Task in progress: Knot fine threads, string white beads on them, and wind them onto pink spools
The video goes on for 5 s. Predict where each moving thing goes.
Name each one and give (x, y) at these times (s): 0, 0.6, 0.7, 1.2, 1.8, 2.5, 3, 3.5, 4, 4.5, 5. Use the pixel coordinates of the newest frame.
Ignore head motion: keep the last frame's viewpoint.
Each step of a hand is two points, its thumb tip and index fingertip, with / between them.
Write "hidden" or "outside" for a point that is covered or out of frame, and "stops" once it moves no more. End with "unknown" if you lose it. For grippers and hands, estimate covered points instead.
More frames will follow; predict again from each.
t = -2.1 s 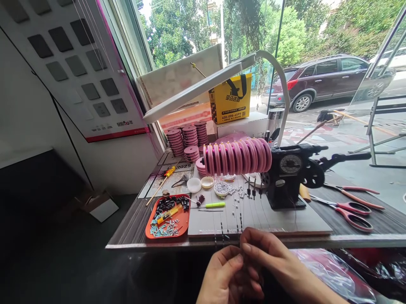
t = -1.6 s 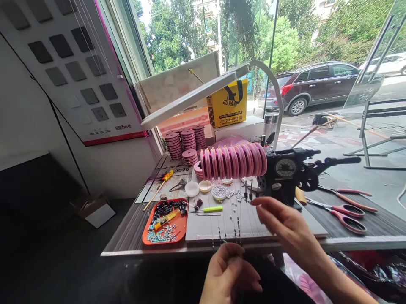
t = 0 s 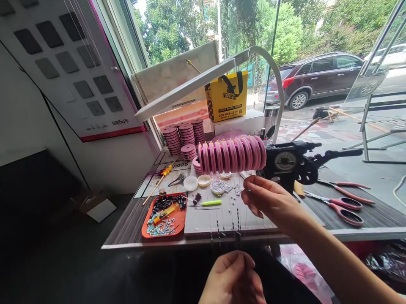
fine thread with black beads: (239, 224) (238, 223) (239, 223) (246, 187) (238, 218) (239, 222) (238, 221) stops
left hand: (241, 253)/(252, 266) (246, 272)/(254, 263) (245, 274)/(252, 264) (250, 191)/(256, 194) (245, 232)/(243, 244) (239, 239)/(248, 257) (241, 244)/(248, 262) (240, 248)/(247, 267) (240, 251)/(245, 271) (241, 255)/(248, 268) (238, 247)/(247, 263)
right hand: (245, 184)/(248, 190) (246, 182)/(249, 189) (246, 182)/(249, 189) (245, 177)/(248, 185) (243, 184)/(245, 192) (242, 183)/(246, 191) (242, 183)/(246, 192) (242, 183)/(246, 192) (242, 182)/(246, 191) (243, 183)/(246, 192) (238, 228)/(242, 242)

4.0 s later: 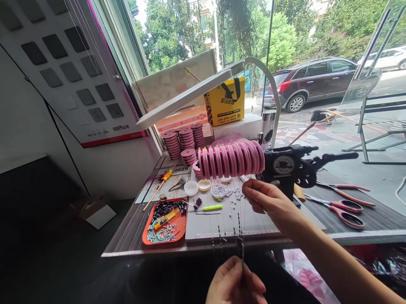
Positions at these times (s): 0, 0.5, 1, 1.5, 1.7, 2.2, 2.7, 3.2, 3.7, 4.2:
fine thread with black beads: (240, 226) (240, 226) (239, 224) (239, 224) (240, 224) (241, 218) (246, 188) (243, 221) stops
left hand: (242, 257)/(248, 277) (244, 261)/(250, 274) (240, 253)/(249, 269) (238, 246)/(251, 260) (242, 246)/(251, 260) (244, 234)/(250, 225) (246, 188)/(251, 191) (254, 236)/(256, 248) (251, 236)/(253, 246) (253, 232)/(253, 231)
right hand: (242, 187)/(246, 196) (243, 187)/(247, 196) (240, 233)/(244, 247) (241, 234)/(244, 247) (241, 235)/(244, 249) (245, 188)/(244, 193) (243, 185)/(243, 193) (244, 204)/(248, 213) (247, 225)/(250, 239) (255, 188)/(249, 185)

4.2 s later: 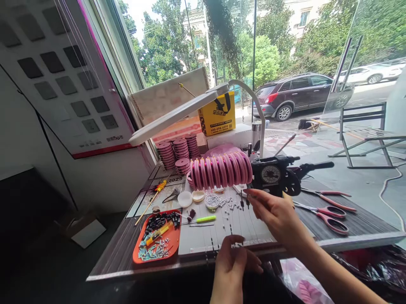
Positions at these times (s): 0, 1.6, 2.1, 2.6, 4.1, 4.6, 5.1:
fine thread with black beads: (242, 203) (245, 243) (245, 242) (245, 239) (247, 232) (245, 240) (244, 241)
left hand: (245, 246)/(246, 244) (244, 275)/(255, 285) unknown
right hand: (246, 200)/(241, 197) (245, 198)/(249, 208) (245, 197)/(250, 208) (241, 195)/(245, 204) (244, 207)/(249, 217) (242, 205)/(248, 215) (242, 204)/(246, 213)

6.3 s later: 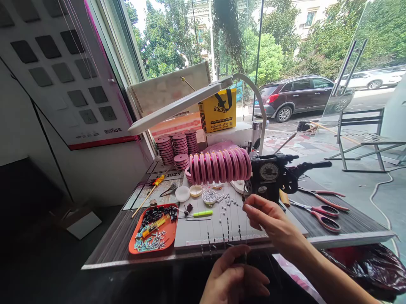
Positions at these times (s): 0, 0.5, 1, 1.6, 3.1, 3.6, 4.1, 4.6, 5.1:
fine thread with black beads: hidden hidden (245, 198) (259, 206) (250, 232) (250, 231) (253, 201) (250, 228) (250, 230)
left hand: (245, 265)/(250, 249) (246, 242)/(252, 247) (245, 240)/(244, 242) (262, 207)/(266, 212) (251, 282)/(256, 269) (248, 270)/(260, 266) (257, 197)/(261, 206) (252, 235)/(251, 246) (246, 242)/(249, 253)
right hand: (243, 208)/(248, 218) (245, 234)/(249, 246) (254, 201)/(249, 197) (251, 188)/(253, 197) (253, 189)/(254, 199) (252, 189)/(254, 200) (251, 193)/(254, 203) (248, 194)/(252, 205) (247, 194)/(251, 205)

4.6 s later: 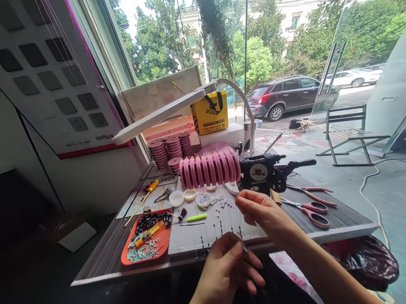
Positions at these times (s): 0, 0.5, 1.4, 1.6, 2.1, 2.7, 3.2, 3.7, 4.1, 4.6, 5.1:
left hand: (243, 240)/(243, 251) (238, 247)/(241, 258) (232, 250)/(239, 264) (235, 250)/(238, 262) (233, 252)/(237, 270) (235, 260)/(238, 278) (239, 258)/(248, 245) (242, 245)/(248, 245) (241, 244)/(243, 239) (229, 245)/(247, 246) (212, 184)/(205, 161)
right hand: (237, 198)/(242, 208) (236, 198)/(241, 208) (237, 196)/(241, 207) (237, 196)/(241, 207) (236, 197)/(241, 207) (237, 197)/(241, 207) (238, 233)/(242, 245) (239, 236)/(242, 249) (265, 167)/(258, 165) (221, 148)/(230, 151) (218, 142)/(220, 151)

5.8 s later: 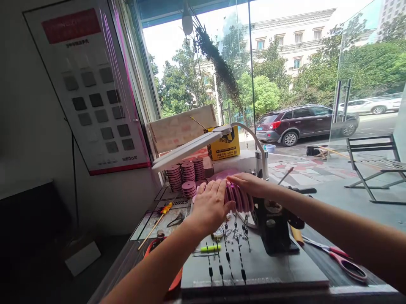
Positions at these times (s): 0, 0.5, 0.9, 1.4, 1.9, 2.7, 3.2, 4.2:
left hand: (236, 202)/(226, 182) (230, 182)/(224, 190) (230, 197)/(227, 185) (229, 206)/(228, 187) (228, 184)/(224, 188) stops
right hand: (227, 178)/(229, 190) (224, 181)/(221, 187) (234, 184)/(231, 186) (246, 196)/(239, 193) (238, 180)/(235, 183) (251, 198)/(250, 203) (249, 200)/(249, 205) (237, 202)/(239, 206)

